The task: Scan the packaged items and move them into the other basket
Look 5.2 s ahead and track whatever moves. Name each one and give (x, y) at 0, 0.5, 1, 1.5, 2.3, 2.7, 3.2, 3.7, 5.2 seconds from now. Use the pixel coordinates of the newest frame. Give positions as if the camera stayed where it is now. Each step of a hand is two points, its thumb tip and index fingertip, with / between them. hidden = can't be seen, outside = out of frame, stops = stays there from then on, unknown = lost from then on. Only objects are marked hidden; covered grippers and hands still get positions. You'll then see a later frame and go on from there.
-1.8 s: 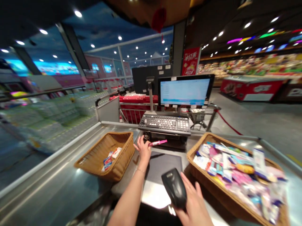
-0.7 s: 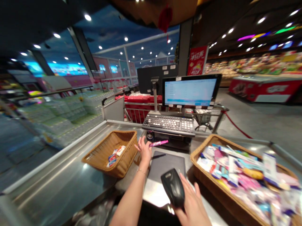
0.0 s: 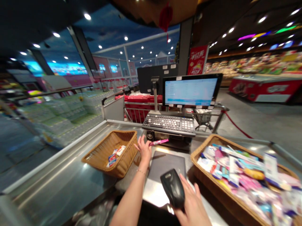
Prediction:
black barcode scanner: (173, 188) (173, 188) (173, 189) (172, 189) (169, 192) (167, 192) (164, 191) (161, 192) (156, 195)
pink stick-shaped package: (159, 142) (158, 143) (158, 142) (157, 143) (154, 141) (151, 141) (147, 140) (144, 140) (131, 141)
left hand: (150, 146)/(152, 144) (148, 147)/(151, 145) (148, 147)/(150, 144) (147, 147)/(149, 144) (143, 146)/(146, 143) (141, 146)/(143, 143) (137, 146)/(140, 143) (134, 145)/(137, 143) (124, 148)/(126, 145)

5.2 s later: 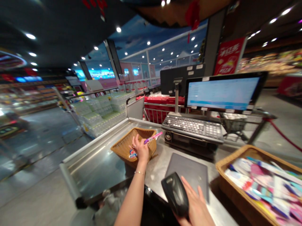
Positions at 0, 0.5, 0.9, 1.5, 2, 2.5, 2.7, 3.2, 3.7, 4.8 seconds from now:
black barcode scanner: (176, 193) (176, 194) (177, 194) (178, 194) (179, 194) (181, 194) (183, 194) (186, 194) (192, 196) (201, 197)
pink stick-shaped package: (153, 137) (144, 137) (131, 150) stops
left hand: (145, 143)/(147, 141) (144, 142)/(144, 140) (146, 142)/(145, 139) (148, 142)/(148, 139) (151, 142)/(151, 139) (155, 142)/(155, 139) (156, 142)/(156, 139) (160, 142)/(160, 139) (167, 143)/(167, 140) (182, 144)/(182, 141)
right hand: (178, 210)/(173, 184) (178, 210)/(173, 185) (179, 209)/(174, 184) (180, 210)/(175, 185) (182, 209)/(177, 184) (184, 209)/(179, 185) (184, 210)/(180, 185) (189, 212)/(183, 186) (196, 215)/(189, 186) (208, 220)/(199, 188)

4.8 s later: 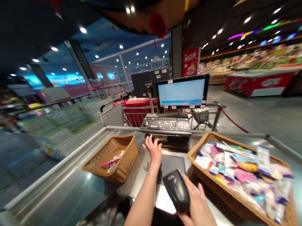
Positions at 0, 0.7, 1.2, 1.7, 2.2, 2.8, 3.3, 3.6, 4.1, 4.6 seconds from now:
black barcode scanner: (177, 190) (181, 189) (185, 189) (187, 188) (192, 187) (199, 188) (205, 189) (208, 190) (213, 191) (218, 192)
left hand: (160, 144)/(159, 141) (165, 144)/(165, 141) (169, 145)/(169, 142) (174, 146)/(174, 142) (182, 147)/(183, 143) (193, 149)/(194, 146) (203, 152)/(205, 148) (207, 152)/(210, 148) (225, 158)/(225, 156) (237, 163)/(234, 162)
right hand: (183, 209)/(176, 181) (188, 209)/(179, 181) (192, 208)/(184, 180) (193, 207)/(186, 180) (197, 206)/(190, 179) (203, 204)/(195, 179) (205, 201)/(201, 179) (208, 200)/(205, 180) (212, 201)/(211, 182) (216, 202)/(216, 184)

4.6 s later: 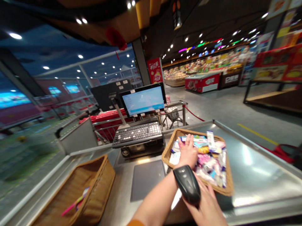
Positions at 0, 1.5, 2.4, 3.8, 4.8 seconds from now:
black barcode scanner: (187, 184) (191, 184) (191, 183) (182, 186) (173, 182)
yellow snack package: (203, 150) (203, 152) (200, 155) (168, 152) (156, 152)
left hand: (197, 151)/(195, 150) (199, 155)/(197, 153) (194, 157)/(192, 155) (163, 154)/(163, 152) (151, 153)/(151, 151)
right hand: (186, 195)/(186, 176) (190, 192)/(188, 176) (188, 193)/(188, 176) (180, 197)/(179, 180) (170, 193)/(170, 179)

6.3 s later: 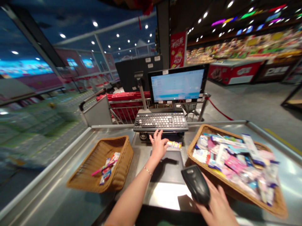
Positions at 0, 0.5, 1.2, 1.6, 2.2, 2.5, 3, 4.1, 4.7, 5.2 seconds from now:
black barcode scanner: (196, 184) (196, 187) (196, 189) (191, 190) (182, 189) (185, 195) (174, 194) (164, 189) (160, 191) (158, 193)
yellow snack package: (174, 145) (173, 144) (171, 144) (169, 145) (166, 146) (165, 145) (163, 145) (158, 146) (153, 147) (148, 148)
left hand: (168, 146)/(169, 143) (167, 145)/(168, 142) (165, 146)/(166, 143) (163, 146)/(164, 143) (160, 148)/(161, 144) (159, 147)/(161, 144) (158, 147)/(159, 144) (152, 148)/(153, 145) (147, 150)/(148, 146) (142, 151)/(143, 147)
right hand: (197, 196)/(193, 178) (197, 200)/(192, 181) (198, 201)/(193, 181) (193, 202)/(188, 181) (186, 201)/(179, 179) (182, 204)/(176, 181) (171, 197)/(167, 176) (167, 194)/(160, 178) (166, 197)/(156, 180) (166, 200)/(154, 182)

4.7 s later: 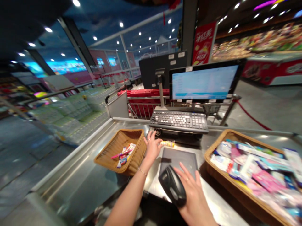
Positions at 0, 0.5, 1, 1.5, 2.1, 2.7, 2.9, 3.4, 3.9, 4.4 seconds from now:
black barcode scanner: (173, 185) (170, 186) (164, 187) (161, 187) (156, 188) (152, 189) (151, 189) (147, 189) (149, 186) (154, 184)
yellow snack package: (167, 144) (162, 143) (157, 144) (153, 144) (149, 144) (143, 146) (141, 146) (137, 146) (129, 146) hidden
left hand: (161, 145)/(163, 142) (156, 146)/(158, 142) (152, 147)/(153, 143) (147, 147)/(149, 143) (143, 148)/(144, 144) (137, 149)/(139, 145) (135, 150)/(137, 146) (131, 150)/(132, 146) (130, 148)/(131, 144) (137, 147)/(137, 142)
right hand: (178, 192)/(170, 174) (178, 194)/(167, 175) (171, 194)/(161, 178) (168, 195)/(156, 177) (165, 196)/(154, 177) (161, 197)/(149, 177) (160, 197)/(148, 177) (156, 197)/(144, 178) (158, 196)/(146, 176) (161, 191)/(151, 174)

